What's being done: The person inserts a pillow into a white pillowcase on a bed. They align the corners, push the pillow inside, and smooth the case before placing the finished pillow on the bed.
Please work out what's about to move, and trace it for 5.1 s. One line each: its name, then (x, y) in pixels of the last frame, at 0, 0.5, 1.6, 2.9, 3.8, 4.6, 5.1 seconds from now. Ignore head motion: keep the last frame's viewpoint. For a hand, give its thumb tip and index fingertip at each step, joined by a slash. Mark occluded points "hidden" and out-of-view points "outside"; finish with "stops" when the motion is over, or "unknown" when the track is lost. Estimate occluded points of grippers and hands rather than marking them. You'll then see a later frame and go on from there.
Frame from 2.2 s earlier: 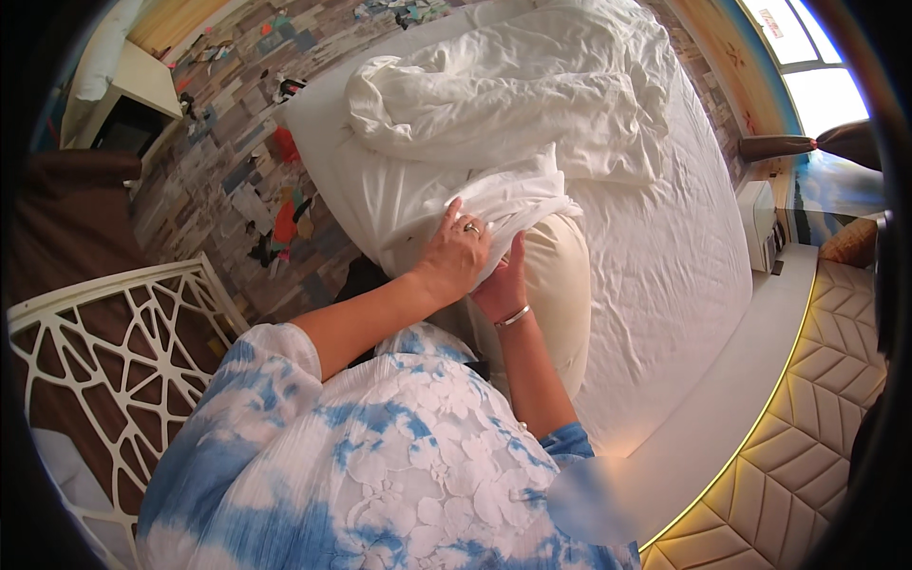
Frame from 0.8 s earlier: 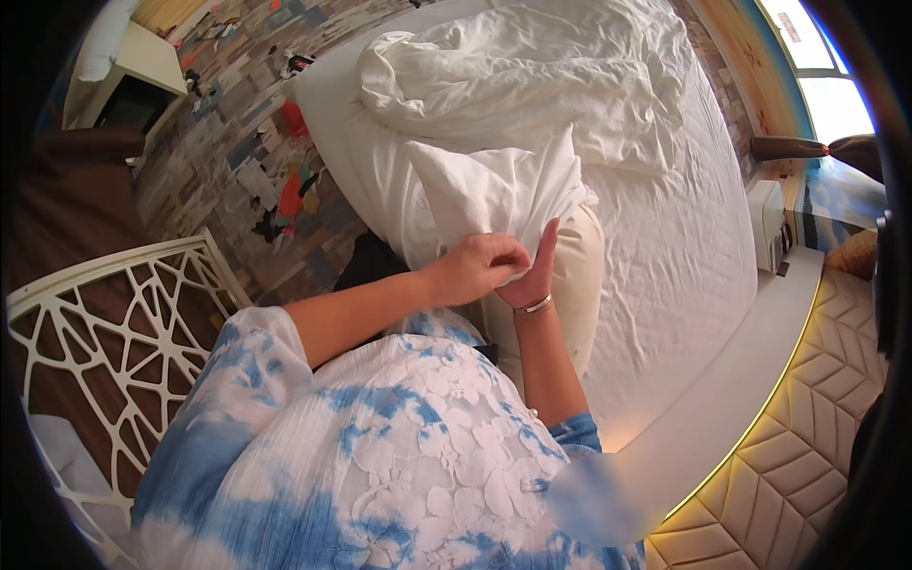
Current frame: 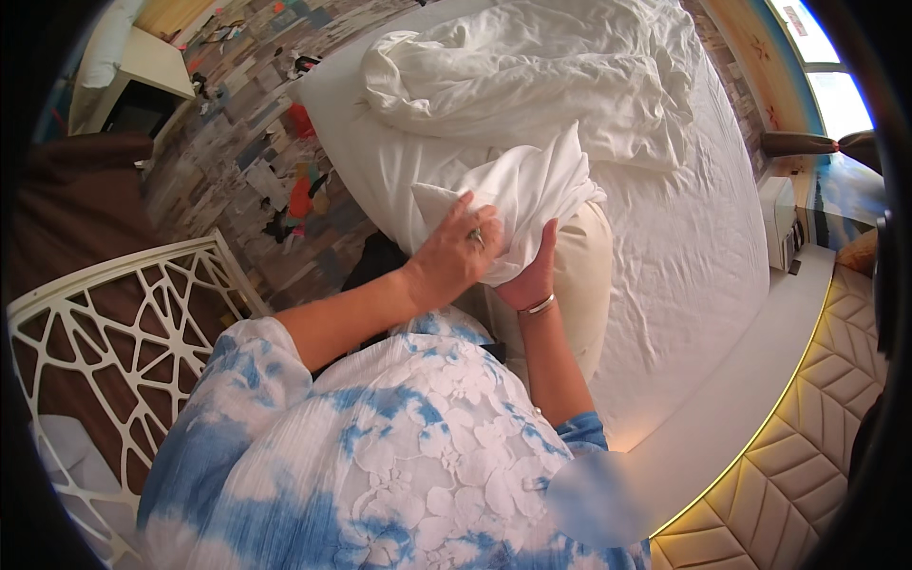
white pillowcase: (519, 199) (517, 200) (511, 216) (516, 202) (500, 208) (560, 203) (552, 185)
cream pillow: (567, 282) (570, 283) (567, 282) (578, 274) (541, 314) (556, 324) (567, 299)
left hand: (484, 251)/(499, 239) (489, 261)/(503, 244) (489, 208)/(472, 207) (458, 229)/(464, 224) (475, 302)/(483, 301) (497, 289)/(498, 270) (507, 242)/(502, 229)
right hand: (555, 221)/(495, 208) (561, 224)/(499, 211) (535, 236)/(486, 227) (542, 226)/(527, 216) (555, 237)/(565, 236) (616, 280)/(602, 278) (493, 244)/(493, 232)

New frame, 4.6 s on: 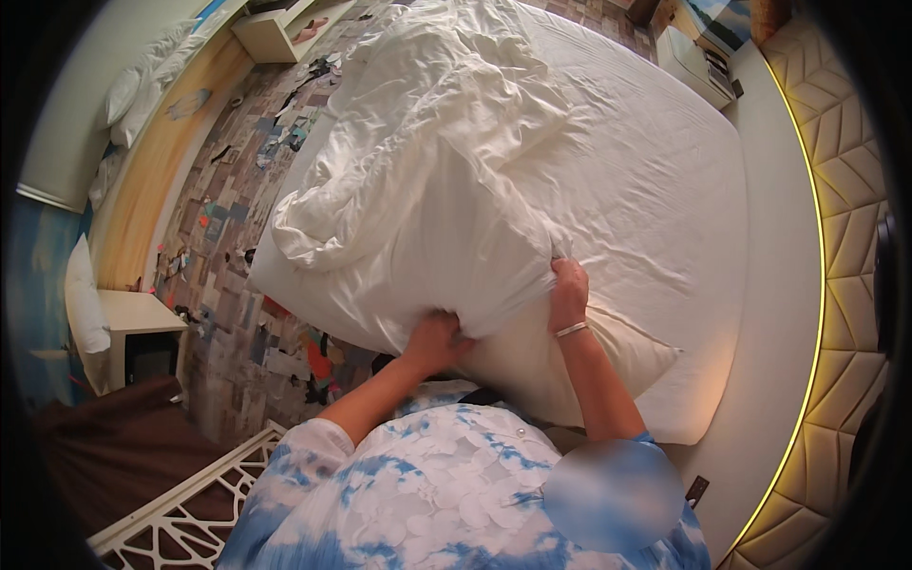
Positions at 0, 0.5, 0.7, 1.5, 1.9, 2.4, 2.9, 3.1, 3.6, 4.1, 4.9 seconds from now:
white pillowcase: (463, 242) (449, 233) (446, 225) (442, 262) (423, 255) (409, 281) (428, 292) (418, 266) (419, 290) (436, 274) (400, 291)
cream pillow: (534, 335) (531, 309) (529, 305) (538, 330) (522, 317) (520, 337) (526, 329) (509, 336) (514, 324) (509, 340) (516, 321)
left hand: (468, 342)/(461, 326) (443, 303)/(434, 296) (440, 289)/(434, 288) (380, 269)/(378, 270) (373, 276)/(369, 271) (333, 300)/(322, 287) (435, 270)/(430, 266) (439, 280)/(440, 283) (406, 242)/(384, 242) (375, 225)/(380, 225) (350, 295)/(351, 286)
right hand: (554, 262)/(543, 270) (441, 310)/(439, 301) (461, 274)/(453, 269) (490, 314)/(487, 309) (470, 233)/(458, 236) (455, 334)/(470, 328) (494, 302)/(476, 298) (485, 240)/(457, 256) (458, 266)/(447, 267) (548, 259)/(526, 253) (458, 258)/(441, 264)

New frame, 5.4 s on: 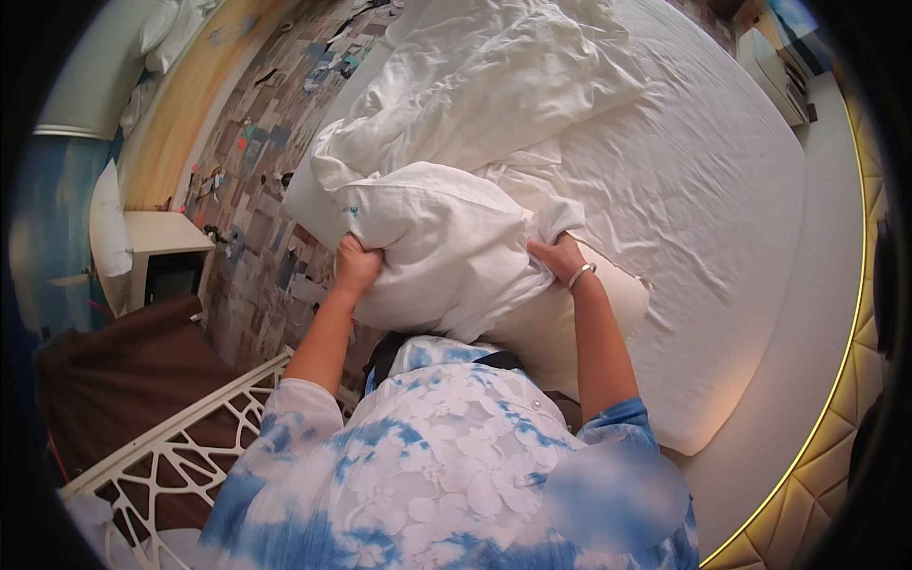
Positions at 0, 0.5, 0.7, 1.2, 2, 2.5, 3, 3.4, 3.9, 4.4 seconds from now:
white pillowcase: (445, 249) (451, 251) (476, 239) (457, 180) (461, 180) (479, 206) (483, 212) (446, 227) (428, 221) (374, 204)
cream pillow: (549, 313) (550, 306) (565, 328) (584, 249) (562, 247) (580, 247) (587, 261) (569, 292) (535, 311) (545, 278)
left hand: (378, 248)/(378, 241) (398, 237)/(402, 228) (411, 223)/(417, 211) (395, 173)/(413, 169) (446, 218)/(452, 232) (428, 258)/(421, 262) (440, 263)/(427, 278) (504, 289)/(485, 289) (464, 294)/(461, 269) (462, 251)/(462, 235)
right hand: (529, 236)/(536, 225) (536, 260)/(533, 257) (589, 260)/(572, 256) (515, 301)/(518, 289) (491, 202)/(471, 208) (547, 259)/(546, 264) (566, 240)/(556, 250) (515, 290)/(514, 276) (525, 245)/(536, 256) (500, 212)/(486, 240)

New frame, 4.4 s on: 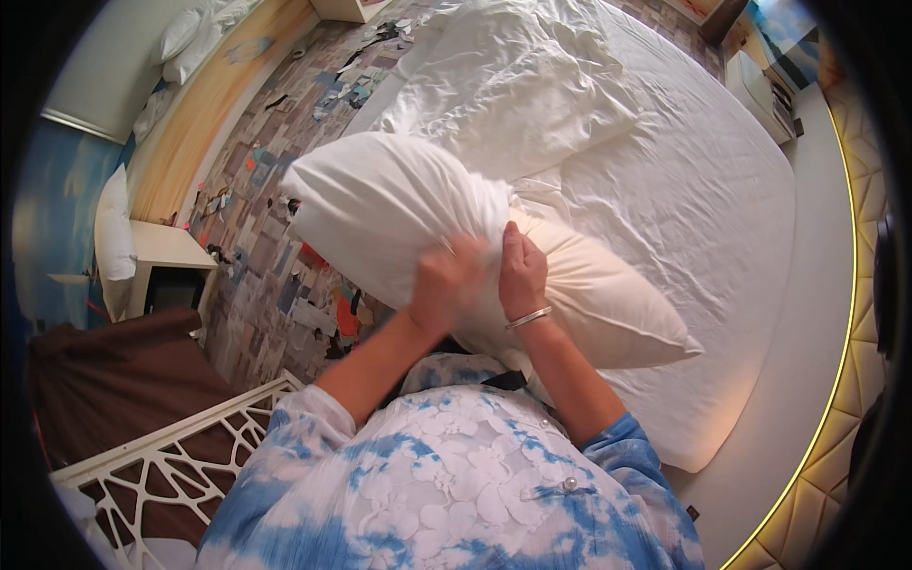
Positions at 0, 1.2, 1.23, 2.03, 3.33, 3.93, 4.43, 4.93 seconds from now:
white pillowcase: (399, 214) (406, 284) (409, 281) (464, 217) (464, 257) (436, 256) (449, 282) (480, 289)
cream pillow: (556, 285) (547, 315) (549, 316) (562, 303) (595, 326) (567, 288) (562, 290) (579, 329)
left hand: (480, 259)/(481, 244) (462, 327)/(436, 326) (468, 325)/(442, 324) (502, 281)/(487, 278) (551, 263)/(512, 263) (466, 293)/(467, 285) (499, 222)/(500, 217) (567, 268)/(576, 255)
right hand: (514, 226)/(499, 253) (508, 249)/(488, 259) (520, 237)/(498, 246) (483, 339)/(492, 341) (569, 272)/(546, 275) (534, 324)/(526, 326) (538, 330)/(531, 340) (565, 362)/(552, 363)

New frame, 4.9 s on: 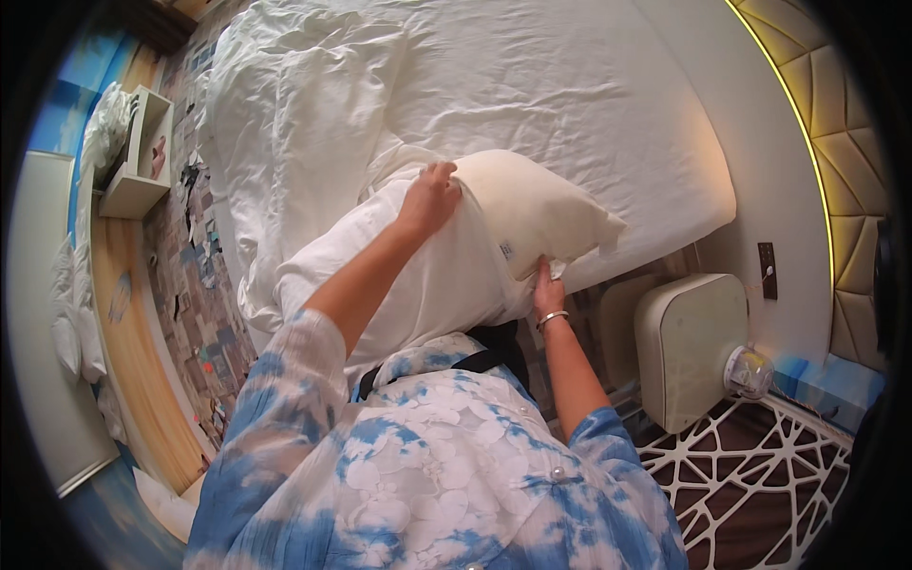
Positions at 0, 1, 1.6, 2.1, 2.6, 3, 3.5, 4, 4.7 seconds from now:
white pillowcase: (420, 278) (524, 236) (529, 229) (528, 234) (493, 233) (489, 240) (507, 249) (487, 242) (520, 235)
cream pillow: (520, 221) (650, 16) (400, 246) (395, 247) (355, 213) (357, 235) (378, 245) (352, 234) (399, 253)
left hand: (458, 192)/(453, 176) (520, 110)/(507, 88) (460, 317)/(460, 320) (447, 238)/(473, 249) (354, 221)/(382, 215) (369, 252)/(387, 249) (395, 271)/(415, 279) (362, 257)/(380, 250) (343, 297)/(358, 303)
right hand: (541, 254)/(535, 264) outside/(584, 12) (449, 262)/(452, 261) (451, 229)/(453, 230) (439, 263)/(437, 236) (415, 271)/(413, 253) (445, 235)/(444, 228) (397, 217)/(396, 207) (458, 245)/(449, 240)

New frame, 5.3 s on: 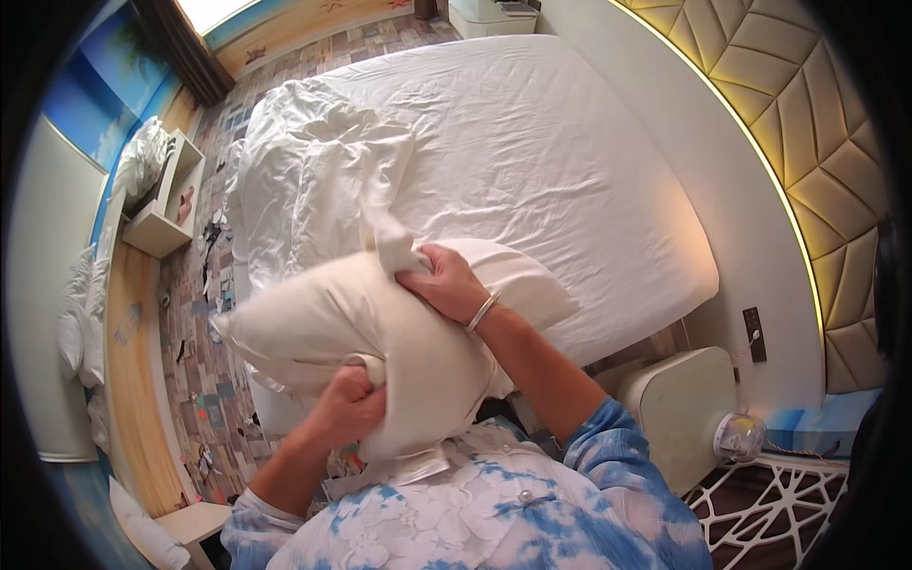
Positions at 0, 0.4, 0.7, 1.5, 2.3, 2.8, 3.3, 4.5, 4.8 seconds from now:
white pillowcase: (499, 278) (508, 258) (534, 266) (558, 288) (523, 278) (525, 278) (572, 296) (573, 264) (574, 264)
cream pillow: (385, 328) (447, 336) (500, 337) (479, 360) (495, 358) (508, 359) (490, 338) (508, 351) (516, 351)
left hand: (393, 386)/(396, 399) (537, 418)/(515, 416) (514, 427)/(556, 362) (521, 335)/(514, 337) (543, 319)/(542, 315) (552, 326)/(551, 322) (577, 287)/(570, 283) (567, 308)/(565, 297) (567, 327)/(553, 317)
right hand: (397, 276)/(398, 262) (548, 277)/(551, 271) (567, 313)/(579, 296) (529, 427)/(535, 408) (569, 406)/(548, 390) (583, 401)/(561, 382) (511, 323)/(525, 313) (592, 311)/(584, 290) (618, 303)/(603, 275)

